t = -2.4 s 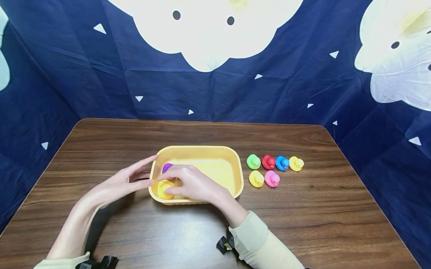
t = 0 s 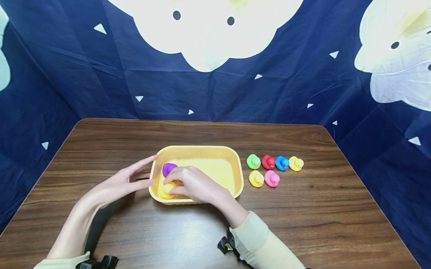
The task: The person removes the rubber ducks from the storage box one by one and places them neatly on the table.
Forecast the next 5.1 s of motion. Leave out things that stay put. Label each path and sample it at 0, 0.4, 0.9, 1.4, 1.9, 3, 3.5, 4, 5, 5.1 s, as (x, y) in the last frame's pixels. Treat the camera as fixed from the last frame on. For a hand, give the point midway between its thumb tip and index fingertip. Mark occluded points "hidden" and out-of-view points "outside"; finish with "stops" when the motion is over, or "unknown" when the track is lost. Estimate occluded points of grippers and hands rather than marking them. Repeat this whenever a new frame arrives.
yellow rubber duck: (168, 190) (173, 190) (179, 189) (185, 186) (190, 182) (209, 173) (220, 166) (232, 163) (263, 161) (265, 162)
right hand: (160, 191) (164, 191) (171, 189) (177, 186) (183, 182) (204, 172) (214, 167) (228, 164) (261, 162) (264, 163)

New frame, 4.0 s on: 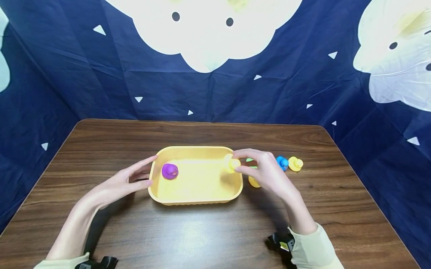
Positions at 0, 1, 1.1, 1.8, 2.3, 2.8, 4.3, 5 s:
yellow rubber duck: (231, 163) (261, 161) (263, 162) (278, 170) (284, 173) (287, 177) stops
right hand: (227, 165) (260, 163) (263, 163) (276, 170) (282, 173) (284, 176) (282, 178) (281, 179)

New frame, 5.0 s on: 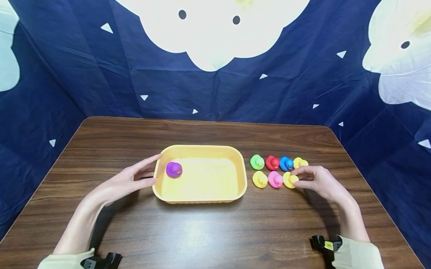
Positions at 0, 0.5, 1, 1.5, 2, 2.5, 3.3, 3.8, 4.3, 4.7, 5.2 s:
right hand: (286, 180) (287, 180) (287, 178) (296, 167) (296, 156) (283, 152) (263, 149) (249, 148) (238, 147) (230, 148) (222, 150)

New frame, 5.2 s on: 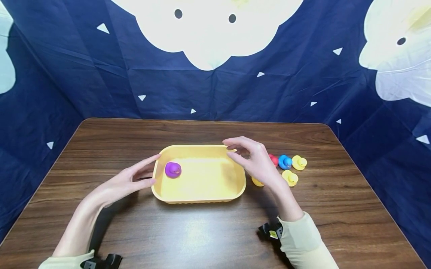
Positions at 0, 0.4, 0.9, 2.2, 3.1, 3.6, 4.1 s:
right hand: (220, 149) (210, 152) (197, 155) (177, 157) (165, 160) (164, 163) (163, 167)

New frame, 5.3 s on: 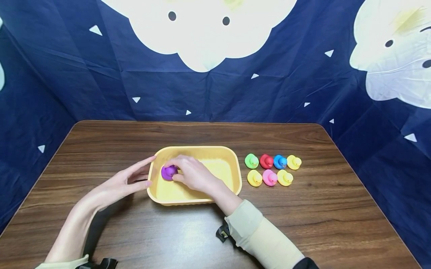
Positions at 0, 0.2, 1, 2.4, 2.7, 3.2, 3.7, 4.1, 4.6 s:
purple rubber duck: (169, 172) (169, 173) (169, 173) (178, 169) (179, 167) (183, 166) (188, 165) (191, 165) (198, 162)
right hand: (162, 174) (162, 174) (161, 176) (170, 171) (172, 170) (176, 168) (181, 168) (184, 166) (191, 165)

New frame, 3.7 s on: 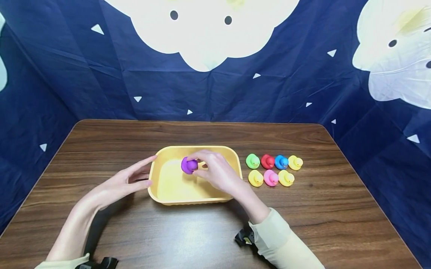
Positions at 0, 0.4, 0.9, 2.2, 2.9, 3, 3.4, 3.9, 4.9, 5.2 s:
purple rubber duck: (189, 165) (192, 164) (199, 162) (225, 154) (240, 153) (242, 153) (253, 154) (266, 157) (288, 156) (292, 157)
right hand: (182, 167) (185, 166) (192, 165) (220, 156) (236, 155) (239, 155) (249, 157) (262, 159) (284, 158) (289, 160)

